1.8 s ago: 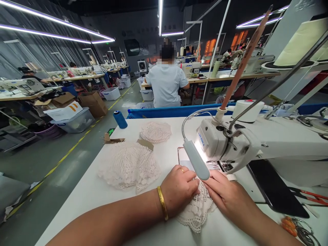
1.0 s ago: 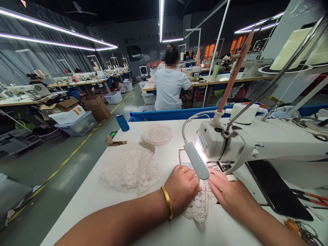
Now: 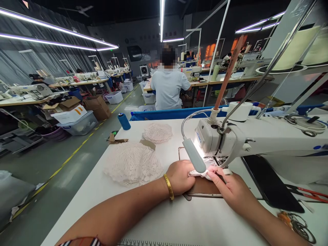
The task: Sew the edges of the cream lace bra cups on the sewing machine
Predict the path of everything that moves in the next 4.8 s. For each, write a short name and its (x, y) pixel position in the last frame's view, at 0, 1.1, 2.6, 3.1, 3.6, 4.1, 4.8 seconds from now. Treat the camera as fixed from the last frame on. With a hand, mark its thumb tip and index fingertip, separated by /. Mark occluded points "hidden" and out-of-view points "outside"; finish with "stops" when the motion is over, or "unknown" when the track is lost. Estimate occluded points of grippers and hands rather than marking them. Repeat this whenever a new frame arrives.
cream lace bra cup: (206, 173) (203, 175) (203, 187) (202, 184) (200, 177) stops
left hand: (191, 177)/(196, 179) (200, 186)/(201, 180) (194, 192)/(197, 198) (192, 183)/(193, 188) (194, 176)/(200, 179) (201, 184)/(198, 186) (194, 180)/(193, 184)
right hand: (210, 172)/(207, 176) (210, 175)/(204, 173) (213, 198)/(207, 200) (213, 185)/(206, 190) (210, 179)/(202, 178) (207, 182)/(204, 187) (208, 185)/(202, 185)

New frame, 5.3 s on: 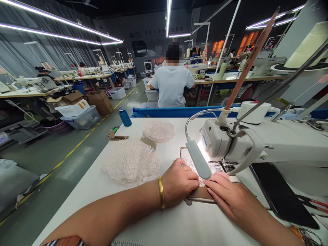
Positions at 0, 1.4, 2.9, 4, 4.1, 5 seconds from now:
cream lace bra cup: (200, 180) (197, 173) (203, 191) (202, 182) (201, 182) (195, 169)
left hand: (194, 183)/(197, 186) (194, 174)/(191, 177) (195, 185)/(194, 183) (191, 192)/(195, 195) (191, 190)/(194, 192) (193, 174)/(189, 174)
right hand: (212, 188)/(208, 192) (212, 180)/(203, 169) (217, 187)/(205, 189) (217, 194)/(205, 195) (217, 192)/(204, 191) (218, 181)/(204, 170)

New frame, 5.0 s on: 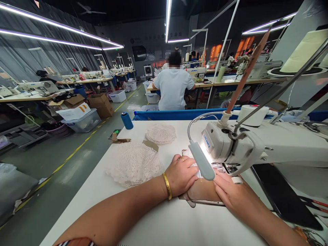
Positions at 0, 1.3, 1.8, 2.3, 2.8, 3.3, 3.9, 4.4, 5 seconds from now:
cream lace bra cup: (198, 171) (197, 193) (199, 195) (201, 197) (201, 194) (202, 196) (202, 190) (202, 189) (202, 186)
left hand: (196, 176)/(192, 176) (203, 188)/(201, 182) (208, 186)/(203, 193) (209, 188)/(208, 189) (200, 183)/(197, 178) (201, 185)/(198, 190) (201, 183)/(198, 184) (201, 183)/(196, 185) (199, 197)/(196, 190)
right hand: (221, 182)/(206, 172) (209, 188)/(212, 198) (208, 184)/(209, 189) (209, 184)/(210, 193) (207, 181)/(214, 190) (210, 185)/(207, 193) (215, 182)/(211, 191) (216, 184)/(209, 187) (212, 186)/(206, 189)

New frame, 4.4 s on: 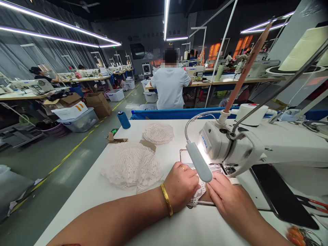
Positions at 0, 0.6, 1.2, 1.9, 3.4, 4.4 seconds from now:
cream lace bra cup: (200, 189) (200, 187) (197, 177) (200, 185) (198, 175) (188, 183)
left hand: (199, 183)/(193, 186) (196, 198)/(194, 191) (198, 180)/(197, 183) (197, 192)/(195, 197) (194, 177)/(190, 182) (186, 173)/(184, 176)
right hand: (214, 184)/(206, 188) (210, 186)/(204, 189) (208, 178)/(206, 185) (213, 190)/(205, 191) (212, 183)/(206, 183) (204, 201)/(200, 196)

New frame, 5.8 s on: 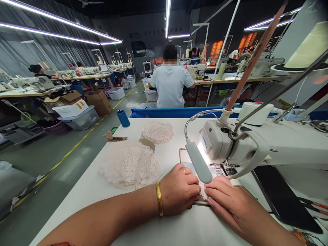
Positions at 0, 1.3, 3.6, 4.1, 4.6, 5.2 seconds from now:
cream lace bra cup: (202, 188) (200, 180) (157, 132) stops
cream lace bra cup: (146, 166) (146, 166) (146, 166) (150, 173) (148, 170) (193, 220)
left hand: (200, 196)/(194, 194) (195, 185)/(192, 187) (151, 125)/(147, 121) (150, 192)/(144, 176) (159, 179)/(156, 182) (185, 194)/(184, 198)
right hand: (210, 198)/(207, 200) (212, 191)/(205, 191) unknown

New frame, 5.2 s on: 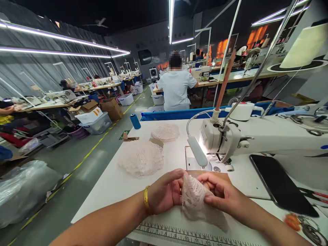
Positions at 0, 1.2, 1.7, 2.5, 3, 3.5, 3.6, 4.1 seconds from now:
cream lace bra cup: (195, 197) (209, 199) (210, 200) (209, 204) (210, 205) (211, 195) (212, 195) (212, 192)
left hand: (187, 175)/(188, 181) (205, 180)/(203, 177) (207, 181)/(204, 177) (202, 182)/(197, 176) (203, 183)/(198, 183) (205, 184)/(204, 175) stops
right hand: (203, 198)/(192, 183) (207, 176)/(208, 183) (207, 177)/(206, 182) (204, 172)/(207, 180) (210, 179)/(206, 183) (215, 174)/(208, 174) (215, 173)/(207, 171) (216, 174)/(209, 172)

